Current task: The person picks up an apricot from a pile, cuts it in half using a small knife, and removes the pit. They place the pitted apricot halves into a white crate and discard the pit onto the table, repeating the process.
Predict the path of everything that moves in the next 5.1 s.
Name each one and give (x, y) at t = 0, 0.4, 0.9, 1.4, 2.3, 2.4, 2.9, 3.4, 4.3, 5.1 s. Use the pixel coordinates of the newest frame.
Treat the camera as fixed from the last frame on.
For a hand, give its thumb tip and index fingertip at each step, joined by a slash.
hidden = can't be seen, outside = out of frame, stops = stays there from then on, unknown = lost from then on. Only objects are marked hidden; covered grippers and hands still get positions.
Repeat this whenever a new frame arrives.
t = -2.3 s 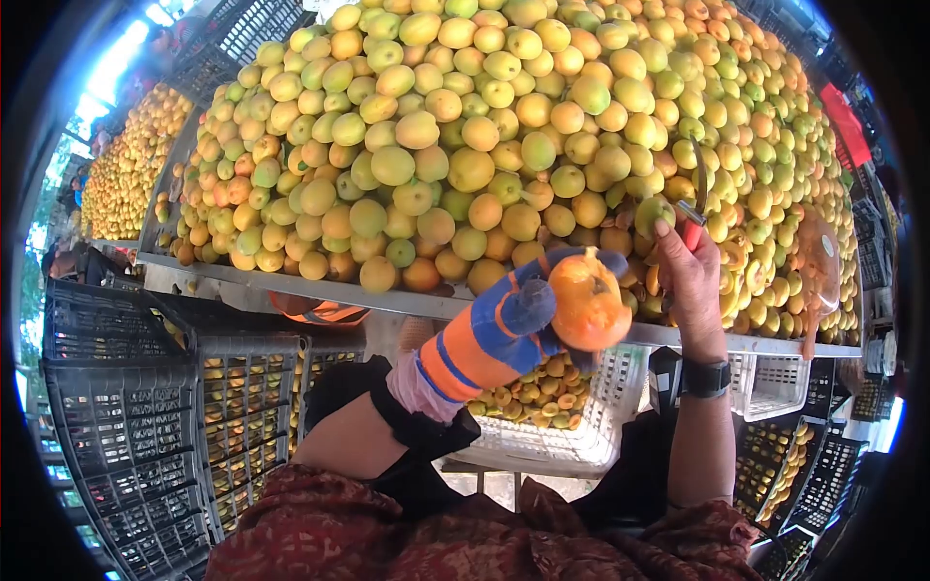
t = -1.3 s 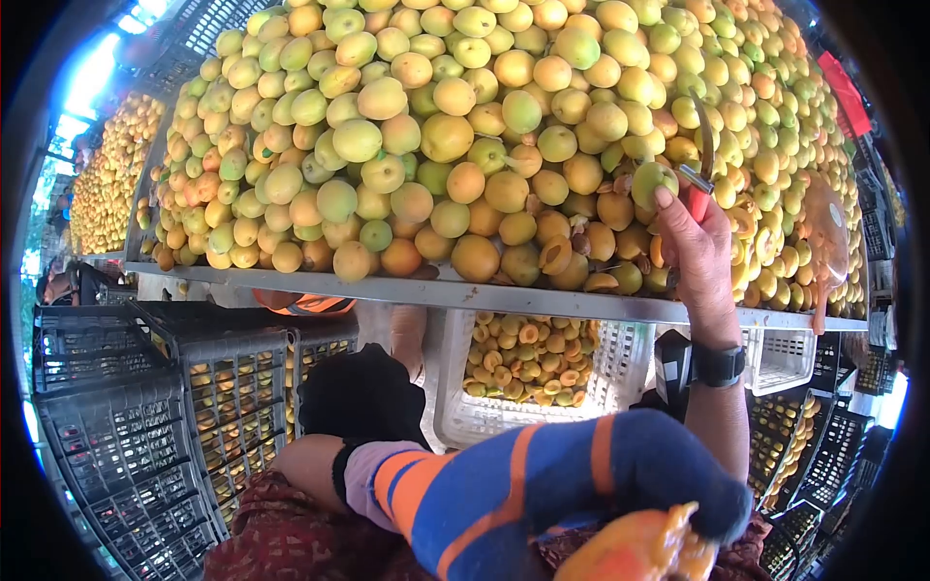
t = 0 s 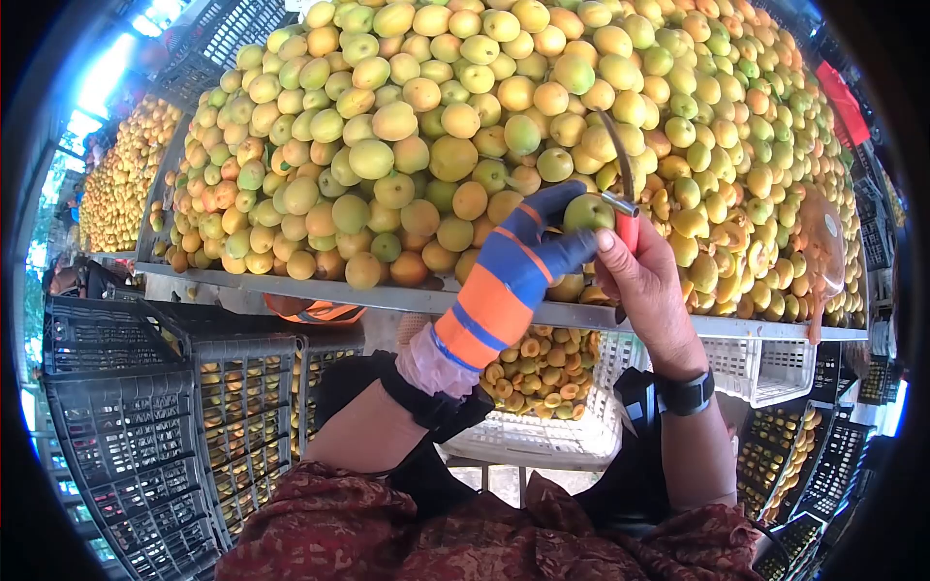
red-handled curved knife: (626, 205) (629, 208) (619, 235) (619, 236) (596, 241) (609, 234) (613, 232) (606, 236) (663, 213) (629, 203)
green-yellow apricot: (587, 216) (552, 194) (528, 190) (531, 192) (546, 178) (555, 177) (573, 196) (563, 184) hidden hidden
left hand: (580, 227)/(575, 189) (536, 187)/(554, 167) (519, 186)/(527, 158) (534, 198)/(537, 164) (540, 184)/(571, 171) (537, 179)/(561, 164) (571, 202)/(569, 169) (564, 195)/(560, 163) (597, 210)/(602, 189) (611, 205)/(593, 221)
right hand: (596, 241)/(589, 225) (620, 225)/(599, 223) (611, 249)/(617, 239) (606, 254)/(614, 250) (582, 259)/(593, 266) (593, 254)/(600, 253) (590, 252)/(605, 261) (584, 255)/(603, 264) (635, 232)/(645, 212) (633, 210)/(595, 225)

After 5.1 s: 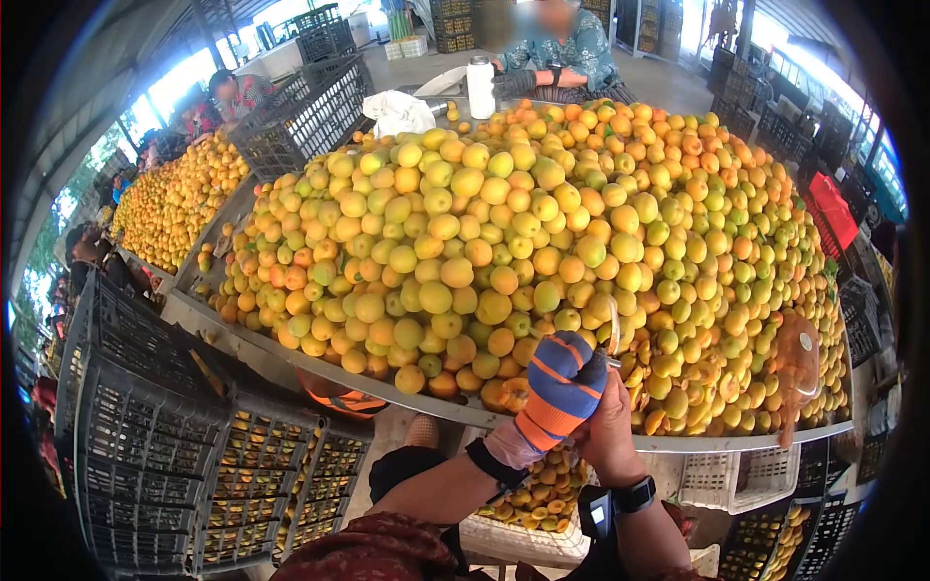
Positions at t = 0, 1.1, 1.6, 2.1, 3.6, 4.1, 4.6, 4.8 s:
red-handled curved knife: (612, 356) (649, 349) (657, 347) (660, 351) (705, 351) (688, 346) (722, 339) (662, 334)
green-yellow apricot: hidden (554, 363) (579, 368) (561, 513) hidden hidden hidden hidden
apricot half with pit: hidden (627, 370) (633, 361) (629, 364) hidden hidden (590, 356) (585, 351)
left hand: (600, 357)/(586, 368) (537, 320)/(562, 342) (567, 333)/(594, 347) (607, 389)/(614, 380) (615, 392)/(618, 387) (619, 443)/(629, 402) (573, 334)/(602, 341) (566, 325)/(597, 326)
right hand: (613, 361)/(588, 370) (650, 352)/(625, 371) (653, 355)/(630, 356) (651, 358)/(628, 357) (698, 338)/(682, 363) (676, 340)/(659, 376) (706, 329)/(698, 348) (644, 341)/(645, 350)

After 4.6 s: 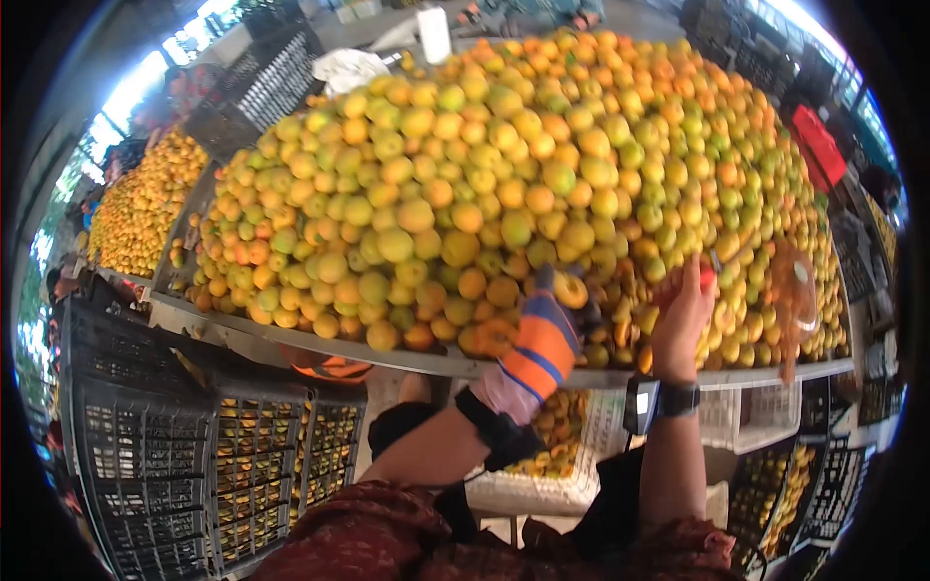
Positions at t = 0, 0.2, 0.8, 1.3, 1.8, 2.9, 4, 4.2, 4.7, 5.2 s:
red-handled curved knife: (713, 266) (646, 261) (575, 300) (652, 269) (577, 299) (580, 289) (661, 279) (652, 281) (646, 282) (637, 281)
ripe orange apricot, partly eaten: (490, 336) (490, 336) (490, 336) hidden hidden (549, 297) (607, 321) (631, 477) hidden hidden
left hand: (548, 268)/(580, 273) (537, 258)/(572, 257) (549, 284)/(574, 297) (518, 345)/(508, 334) (486, 357)/(502, 313) (534, 318)/(544, 286) (589, 344)/(598, 282) (571, 518)/(674, 420) (495, 526)/(633, 492) (452, 445)/(556, 460)
right hand: (695, 254)/(688, 276) (626, 269)/(629, 280) (573, 308)/(580, 301) (626, 274)/(627, 276) (555, 321)/(561, 307) (547, 326)/(550, 304) (640, 276)/(637, 292) (636, 280)/(629, 291) (626, 281)/(618, 274) (618, 282)/(609, 273)

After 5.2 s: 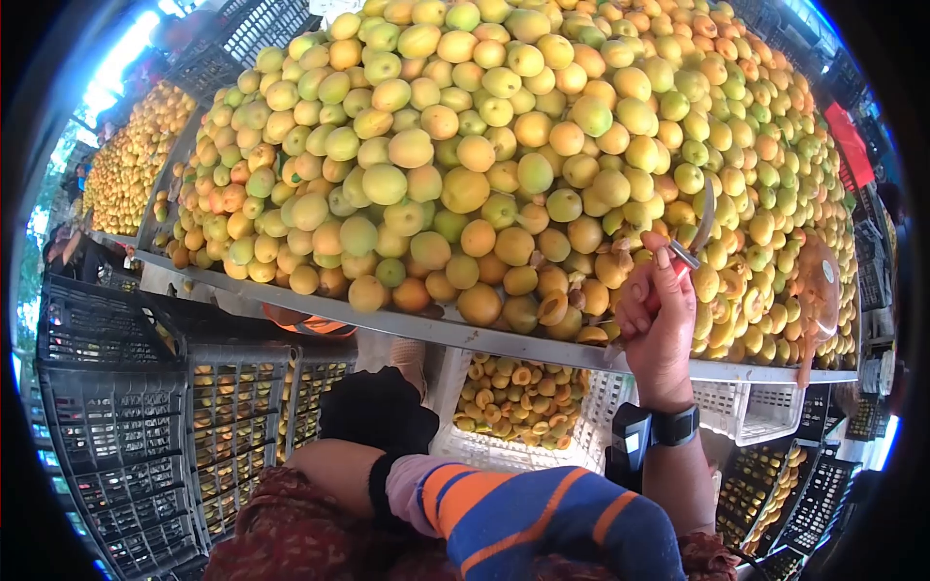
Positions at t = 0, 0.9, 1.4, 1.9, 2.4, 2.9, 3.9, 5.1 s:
red-handled curved knife: (686, 254) (695, 256) (664, 262) (674, 258) (657, 256) (629, 276) (692, 273) hidden
ripe orange apricot, partly eaten: hidden (599, 257) (606, 267) (602, 262) (603, 271) (578, 270) (594, 289) (608, 283)
left hand: (445, 501)/(604, 554) (587, 285)/(592, 222) (599, 296)/(609, 234) (599, 295)/(603, 234) (594, 281)/(600, 243) (564, 266)/(580, 260) (566, 271)/(593, 273) (568, 274)/(590, 266)
right hand: (665, 253)/(652, 239) (657, 260)/(647, 253) (628, 276)/(622, 274) (636, 271)/(627, 260) (633, 274)/(620, 275) (623, 304)/(634, 278) (669, 296)/(657, 290) unknown

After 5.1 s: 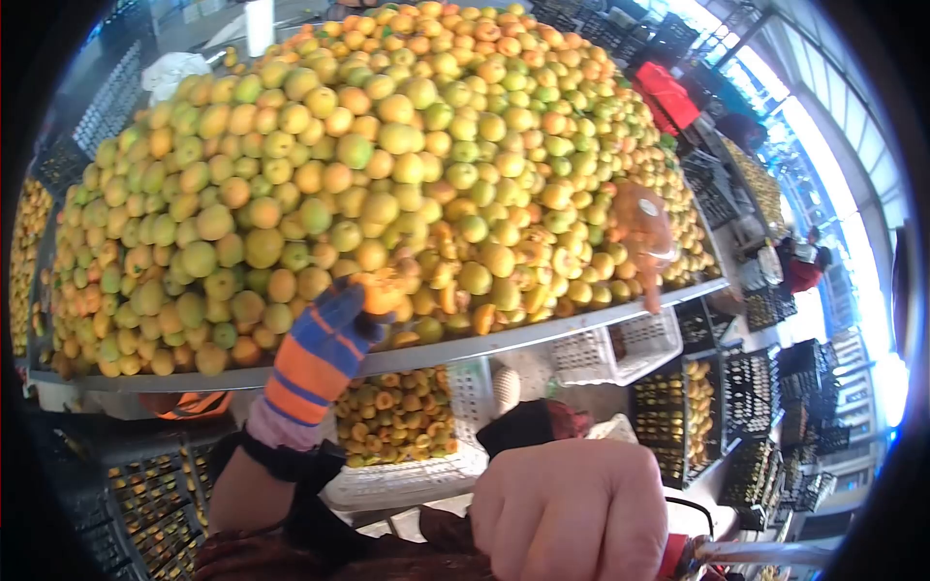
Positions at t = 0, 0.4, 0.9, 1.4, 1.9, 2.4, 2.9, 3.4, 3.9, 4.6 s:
red-handled curved knife: (705, 553) (740, 511) (692, 343) (621, 207) (437, 237) (394, 276) (393, 282) (405, 273) (415, 274) (426, 272)
ripe orange apricot, partly eaten: (382, 289) (375, 286) (366, 281) (361, 275) (362, 565) (328, 564) (362, 543) (534, 505) (522, 530) hidden
left hand: (342, 292)/(364, 280) (346, 284)/(367, 279) (340, 295)/(354, 270) (283, 311)/(352, 235) (309, 548)/(369, 440) outside/(484, 575) outside/(499, 569) (594, 427)/(601, 429) (611, 489)/(636, 474) outside
right hand: outside (742, 543)/outside (695, 345)/(695, 344) (578, 202)/(571, 189) (400, 247)/(401, 257) (373, 286)/(383, 283) (375, 292)/(386, 287) (386, 285)/(394, 281) (391, 285)/(403, 283) (398, 279)/(409, 275)

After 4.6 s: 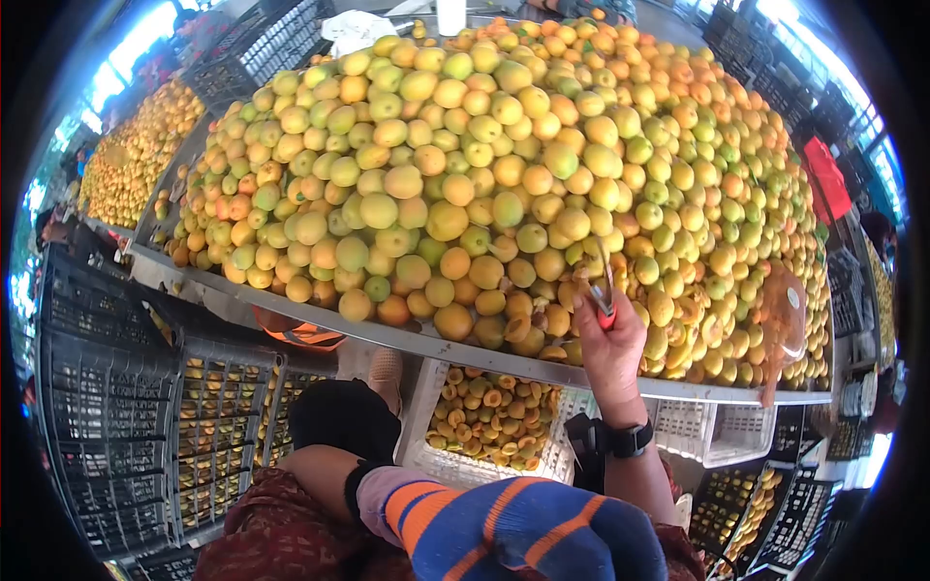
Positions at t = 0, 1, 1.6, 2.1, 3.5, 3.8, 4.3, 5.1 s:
red-handled curved knife: (606, 301) (720, 300) (639, 273) (680, 278) (663, 289) (686, 286) (686, 256) (571, 298)
yellow slit apricot: hidden (587, 220) (584, 280) (567, 293) hidden hidden (571, 287) hidden
left hand: outside (591, 237)/(593, 210) (583, 268)/(586, 260) (553, 268)/(574, 279) (587, 299)/(594, 314) (600, 299)/(597, 304) (544, 247)/(590, 278) (543, 250)/(574, 268)
right hand: (580, 299)/(589, 298) (693, 294)/(693, 290) (617, 280)/(607, 269) (657, 259)/(642, 283) (650, 268)/(632, 305) (684, 268)/(657, 299) (665, 250)/(653, 272) (569, 290)/(577, 286)

